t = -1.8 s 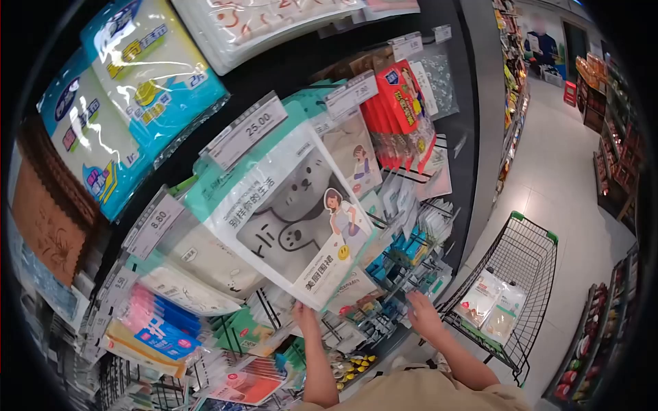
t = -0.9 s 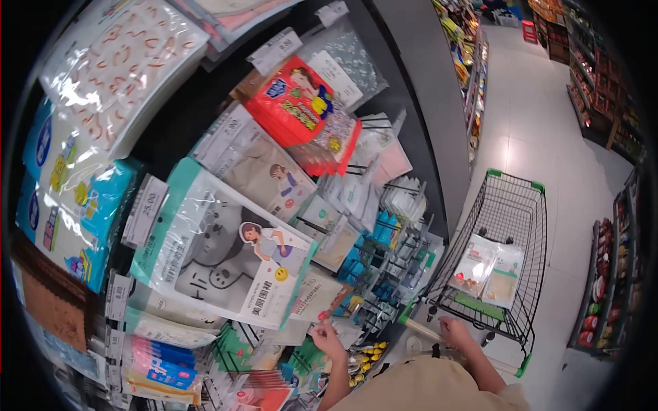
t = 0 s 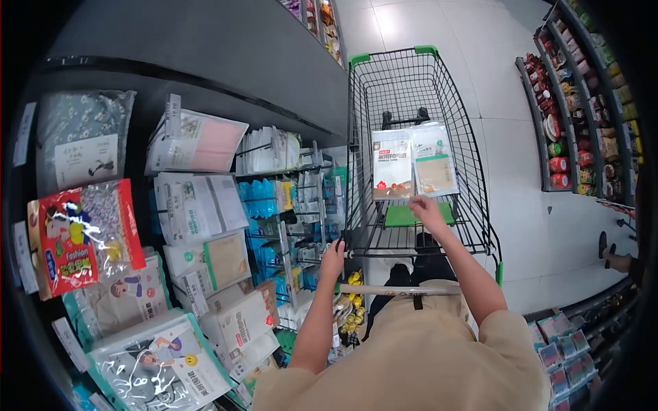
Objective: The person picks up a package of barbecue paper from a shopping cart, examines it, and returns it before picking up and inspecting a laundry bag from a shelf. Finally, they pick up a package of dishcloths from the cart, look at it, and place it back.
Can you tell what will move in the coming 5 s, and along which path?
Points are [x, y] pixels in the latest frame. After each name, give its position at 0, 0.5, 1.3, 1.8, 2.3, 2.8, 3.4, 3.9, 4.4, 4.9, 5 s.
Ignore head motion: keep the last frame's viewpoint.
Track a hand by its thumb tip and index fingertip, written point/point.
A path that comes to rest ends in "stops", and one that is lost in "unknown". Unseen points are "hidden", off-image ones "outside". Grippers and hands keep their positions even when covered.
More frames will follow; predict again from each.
white barbecue paper package: [392, 164] [392, 164] [391, 164] [404, 164] [386, 201] [310, 271] [269, 322] [267, 327] stops
black wire shopping cart with green trim: [413, 159] [402, 150] [392, 151] [402, 160] [415, 168] [401, 188] stops
left hand: [342, 242]/[339, 239] [342, 242]/[340, 243] [342, 241]/[340, 242] [342, 241]/[339, 243] [339, 239]/[336, 235] [264, 283]/[270, 271] [241, 348]/[242, 341] [239, 354]/[233, 347] [239, 355]/[232, 348] [234, 355]/[228, 348] [233, 356]/[227, 348]
right hand: [411, 205]/[410, 201] [414, 191]/[421, 189] [399, 176]/[406, 179] [409, 178]/[412, 179] [418, 233]/[415, 223] [356, 285]/[352, 279] [299, 309]/[299, 303] [293, 317]/[291, 310] [294, 316]/[292, 309] [288, 317]/[286, 307] [287, 316]/[285, 306]

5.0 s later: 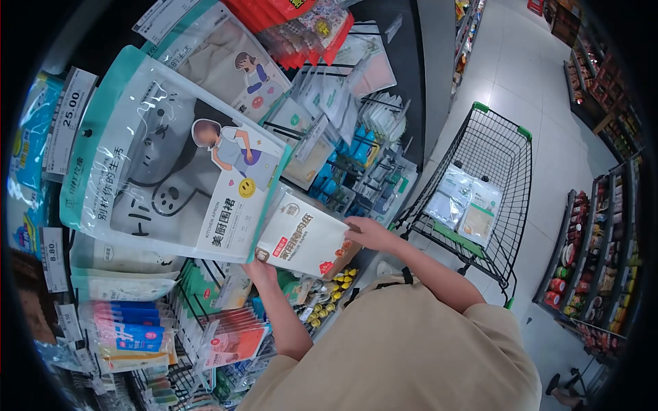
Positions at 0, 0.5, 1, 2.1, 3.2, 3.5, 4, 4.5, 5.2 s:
white barbecue paper package: [304, 236] [304, 236] [288, 214] stops
black wire shopping cart with green trim: [473, 202] [473, 202] [473, 202] [473, 201] [482, 198] [485, 195] [483, 184] [479, 176] [481, 184]
left hand: [246, 242]/[243, 232] [247, 242]/[243, 232] [243, 239]/[238, 231] [258, 238]/[261, 242] [403, 221]/[400, 210] [412, 217]/[403, 212] [410, 212]/[404, 212] stops
right hand: [346, 234]/[345, 225] [348, 234]/[346, 221] [358, 235]/[358, 213] [426, 244]/[429, 232] [434, 245]/[435, 236] [440, 235]/[440, 228] [467, 215]/[465, 215] [454, 213]/[462, 219] [463, 205]/[462, 207]

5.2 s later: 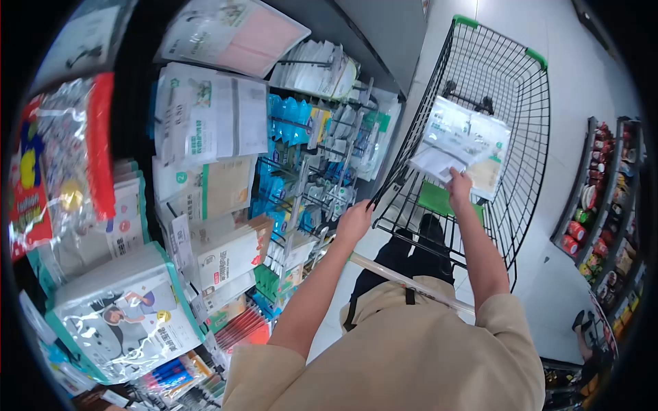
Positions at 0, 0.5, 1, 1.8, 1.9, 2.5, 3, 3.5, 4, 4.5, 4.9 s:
white mesh laundry bag package: [447, 147] [462, 165] [427, 120] [421, 93] [418, 90] [352, 123] [295, 135] [256, 136] [236, 130] [240, 134] [233, 128]
black wire shopping cart with green trim: [471, 154] [487, 138] [511, 126] [500, 71] stops
left hand: [372, 206]/[370, 205] [390, 178]/[388, 178] [409, 155]/[409, 152] [414, 194]/[410, 191] [405, 219]/[401, 215] [269, 140]/[305, 121] [223, 159]/[236, 145] [200, 165]/[213, 149] [199, 158]/[213, 145] [205, 161]/[216, 145] [206, 160]/[216, 145]
right hand: [451, 169]/[451, 171] [472, 203]/[465, 199] [454, 175]/[444, 171] [483, 130]/[472, 132] [480, 124]/[470, 129] [416, 140]/[409, 143] [343, 128]/[338, 120] [290, 145]/[261, 112] [234, 158]/[202, 130] [224, 154]/[206, 130] [226, 152]/[210, 130]

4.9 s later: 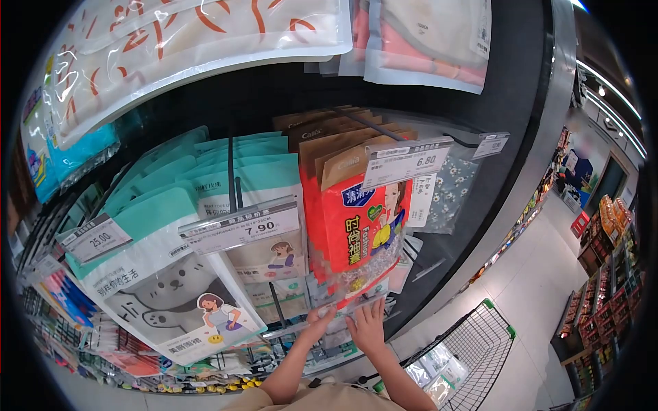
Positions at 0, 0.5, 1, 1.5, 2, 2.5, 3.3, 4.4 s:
white mesh laundry bag package: [347, 306] [349, 311] [347, 315] [339, 316] [342, 308] [338, 290] stops
left hand: [333, 309]/[336, 304] [334, 308]/[336, 304] [336, 306]/[338, 302] [331, 301]/[335, 297] [317, 303]/[324, 308] [318, 322]/[312, 322] [419, 366]/[419, 356] [415, 363]/[413, 359]
right hand: [347, 320]/[356, 307] [349, 319]/[357, 307] [349, 318]/[357, 310] [344, 313]/[353, 299] [343, 313]/[350, 294] [355, 326]/[362, 305] [438, 375]/[447, 369] [423, 379]/[425, 386]

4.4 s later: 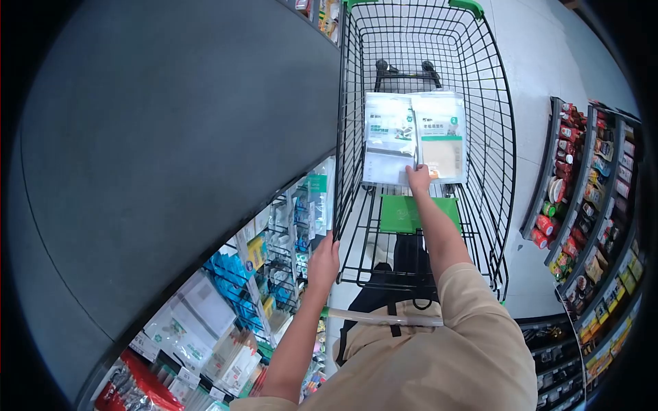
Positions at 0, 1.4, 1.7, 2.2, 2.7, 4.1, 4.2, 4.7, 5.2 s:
white mesh laundry bag package: [390, 139] [380, 266] [326, 285] [252, 306] [226, 330] [215, 335] stops
black wire shopping cart with green trim: [422, 144] [438, 154] [422, 143] stops
left hand: [336, 243]/[331, 232] [316, 259]/[321, 238] [266, 295]/[279, 280] [222, 341]/[224, 330] [213, 359]/[214, 347] [200, 369]/[202, 358] stops
right hand: [404, 167]/[418, 169] [407, 312]/[405, 303] [367, 337]/[366, 329] [274, 332]/[261, 310] [233, 364]/[207, 363] [212, 368]/[193, 365] stops

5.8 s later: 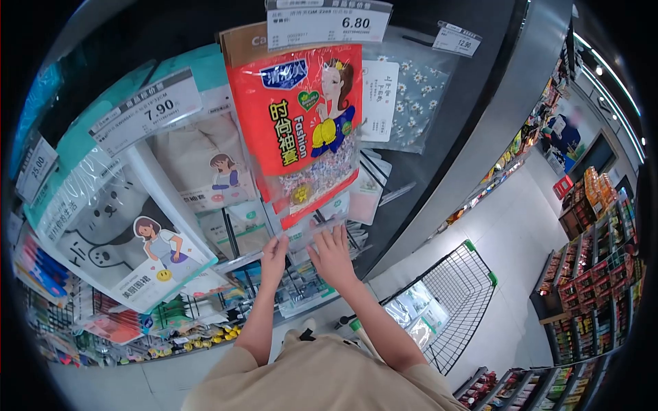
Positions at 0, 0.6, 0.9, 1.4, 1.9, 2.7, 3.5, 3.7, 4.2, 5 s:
white mesh laundry bag package: [311, 236] [307, 231] [307, 220] stops
beige dishcloth package: [428, 325] [428, 325] [428, 325] [428, 325] [428, 325] [428, 326] [433, 323] [437, 322] [439, 312] [326, 286]
black wire shopping cart with green trim: [435, 305] [435, 305] [435, 305] [435, 305] [444, 318] [450, 308] [452, 307] [460, 304] [453, 307] [434, 308]
left hand: [285, 239]/[288, 238] [267, 261]/[273, 257] [297, 270]/[305, 266] [368, 292]/[371, 290] [385, 313]/[384, 305] [385, 307]/[384, 303] [384, 304]/[383, 301] [390, 302]/[390, 300] [396, 298]/[395, 294] [300, 271]/[307, 270]
right hand: [311, 249]/[316, 233] [303, 243]/[304, 216] [316, 252]/[320, 229] [399, 303]/[408, 289] [430, 350]/[434, 347] [421, 338]/[427, 343] [428, 338]/[428, 341] [434, 331]/[436, 335] [440, 330]/[445, 325] [353, 306]/[351, 307]

